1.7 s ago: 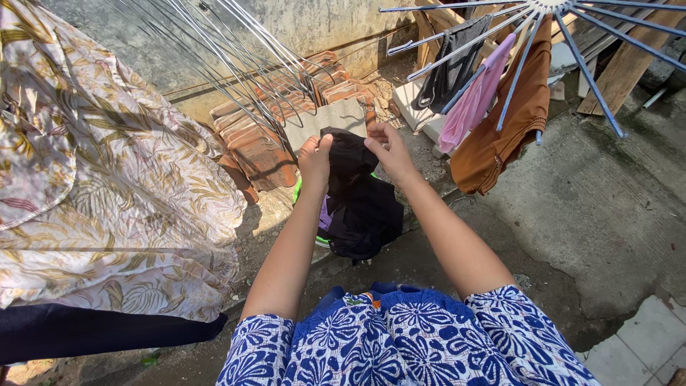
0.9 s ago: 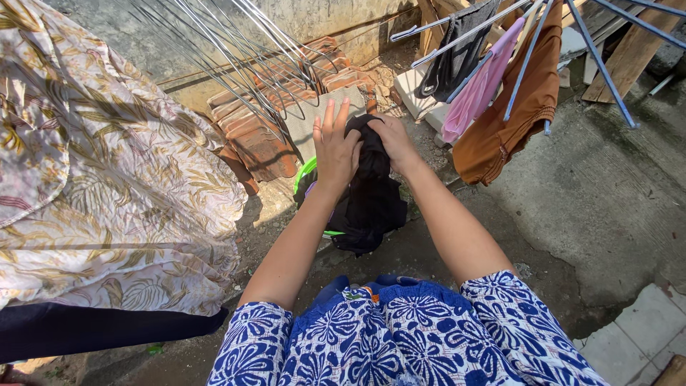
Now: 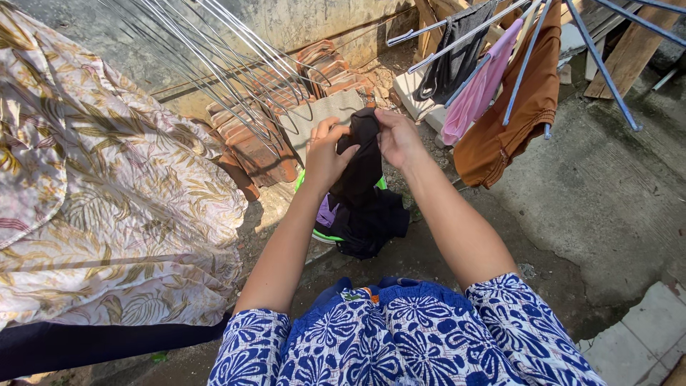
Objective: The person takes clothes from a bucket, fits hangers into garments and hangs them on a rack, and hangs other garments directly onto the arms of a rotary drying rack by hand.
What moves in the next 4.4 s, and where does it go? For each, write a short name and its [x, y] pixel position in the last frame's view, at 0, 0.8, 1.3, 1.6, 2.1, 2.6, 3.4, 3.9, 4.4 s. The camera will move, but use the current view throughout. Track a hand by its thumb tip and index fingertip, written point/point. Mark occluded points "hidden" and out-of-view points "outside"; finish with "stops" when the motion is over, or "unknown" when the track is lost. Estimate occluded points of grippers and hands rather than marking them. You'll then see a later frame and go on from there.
black trousers: [362, 180] [362, 174] [360, 183] [360, 182] [361, 178] [350, 175] [362, 182] [347, 145] [365, 179]
left hand: [355, 149]/[348, 134] [356, 148]/[342, 117] [355, 141]/[343, 127] [340, 129]/[338, 119] [339, 137]/[344, 135] [306, 111]/[310, 115] [350, 161]/[343, 161] [290, 102]/[293, 115] [333, 174]/[318, 153]
right hand: [378, 112]/[374, 113] [379, 101]/[388, 86] [364, 124]/[371, 81] [394, 113]/[381, 81] [382, 106]/[387, 72] [380, 125]/[390, 99] [356, 136]/[347, 116] [398, 168]/[394, 161] [377, 142]/[374, 149]

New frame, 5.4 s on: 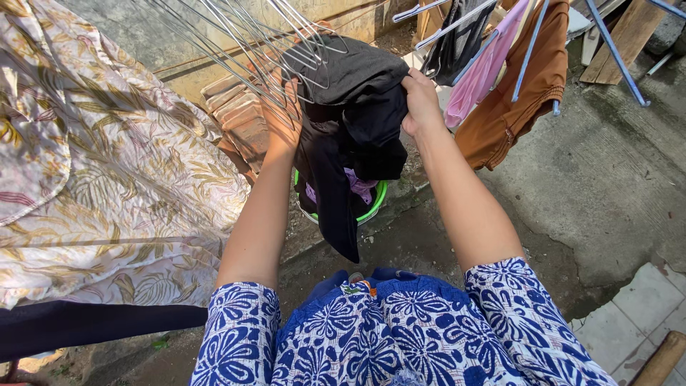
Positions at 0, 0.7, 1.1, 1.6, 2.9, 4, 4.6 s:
black trousers: [347, 120] [351, 96] [355, 116] [352, 110] [344, 159] [352, 167] [366, 154]
left hand: [287, 83]/[278, 68] [303, 52]/[303, 36] [342, 168]/[303, 136] [284, 125]/[283, 116] [305, 115]/[298, 107] [346, 134]/[342, 129] [356, 163]/[361, 156]
right hand: [400, 82]/[392, 71] [410, 61]/[398, 50] [413, 61]/[395, 53] [425, 64]/[406, 56] [387, 115]/[385, 112] [364, 127]/[367, 114] [391, 88]/[392, 94]

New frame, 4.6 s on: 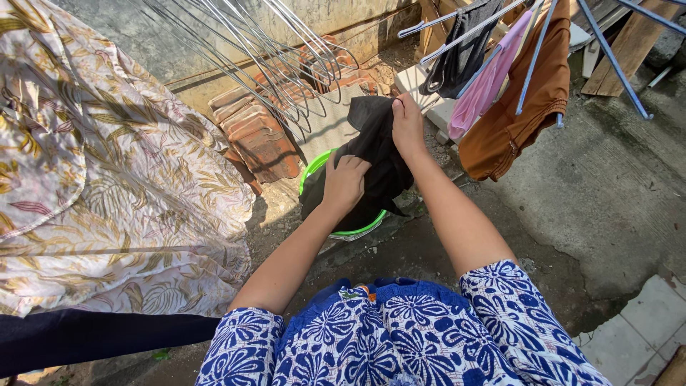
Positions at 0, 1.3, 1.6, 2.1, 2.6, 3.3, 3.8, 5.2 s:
black trousers: [371, 163] [363, 168] [363, 167] [362, 178] [363, 170] [362, 175] [370, 172] [370, 168]
left hand: [361, 172]/[366, 165] [346, 140]/[347, 132] [343, 122]/[337, 115] [341, 117]/[349, 121] [343, 120]/[331, 108] [337, 115]/[339, 113] [355, 137]/[354, 117] [357, 127]/[357, 120]
right hand: [396, 99]/[397, 105] [380, 110]/[383, 107] [387, 105]/[391, 102] [380, 129]/[367, 119] [382, 106]/[379, 102] [370, 125]/[371, 108] [374, 108]/[370, 113] [381, 101]/[384, 100]

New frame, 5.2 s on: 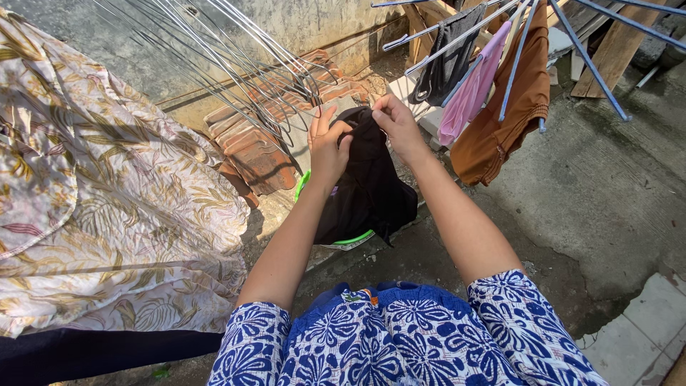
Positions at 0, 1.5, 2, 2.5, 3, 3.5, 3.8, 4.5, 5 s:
black trousers: [364, 180] [361, 188] [361, 186] [354, 175] [355, 185] [356, 191] [361, 182] [360, 183] [355, 179]
left hand: [350, 140]/[350, 133] [322, 130]/[322, 139] [329, 134]/[329, 131] [317, 136]/[309, 134] [325, 131]/[327, 134] [334, 133]/[335, 134] [347, 158]/[333, 129] [349, 145]/[344, 146] [304, 125]/[304, 127]
right hand: [373, 115]/[375, 113] [358, 137]/[356, 134] [359, 138]/[365, 134] [379, 94]/[378, 105] [376, 129]/[371, 135] [358, 142]/[364, 141] [384, 118]/[379, 121] [371, 124]/[382, 108] [390, 163]/[384, 140]

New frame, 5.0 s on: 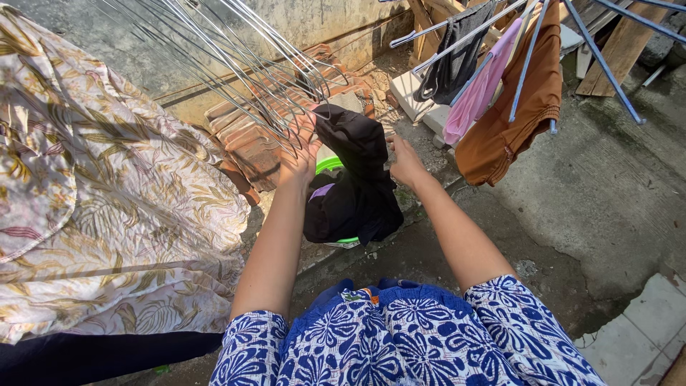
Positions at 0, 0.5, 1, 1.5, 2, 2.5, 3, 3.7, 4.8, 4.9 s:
left hand: [307, 121]/[307, 123] [332, 135]/[336, 132] [346, 152]/[350, 139] [328, 123]/[329, 119] [335, 141]/[333, 133] [305, 132]/[301, 134] [317, 133]/[318, 125] [307, 136]/[311, 135] [348, 166]/[307, 127] [355, 161]/[330, 129]
right hand: [394, 161]/[387, 137] [377, 124]/[378, 117] [369, 129]/[369, 113] [383, 126]/[385, 113] [385, 120]/[384, 126] [401, 118]/[403, 116] [394, 123]/[391, 120] [401, 114]/[409, 102] [372, 127]/[367, 121] [358, 129]/[350, 119]

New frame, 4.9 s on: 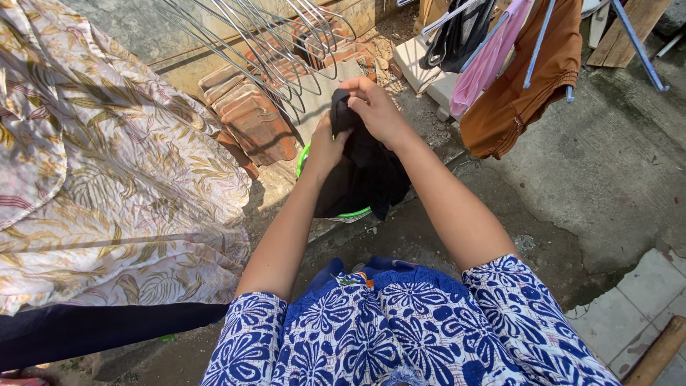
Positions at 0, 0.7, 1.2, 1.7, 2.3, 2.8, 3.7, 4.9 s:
black trousers: [362, 166] [338, 137] [363, 154] [345, 118] [393, 129] [413, 164] [361, 200] [326, 228]
left hand: [355, 137]/[329, 103] [256, 87]/[272, 86] [359, 135]/[327, 90] [291, 95]/[296, 88] [359, 154]/[328, 102] [346, 134]/[369, 129] [278, 195]/[282, 163] [259, 203]/[254, 148]
right hand: [358, 103]/[350, 92] [393, 137]/[387, 132] [360, 99]/[351, 91] [385, 147]/[400, 120] [453, 79]/[438, 25] [473, 135]/[497, 64] [430, 131]/[426, 103] [318, 85]/[312, 77]

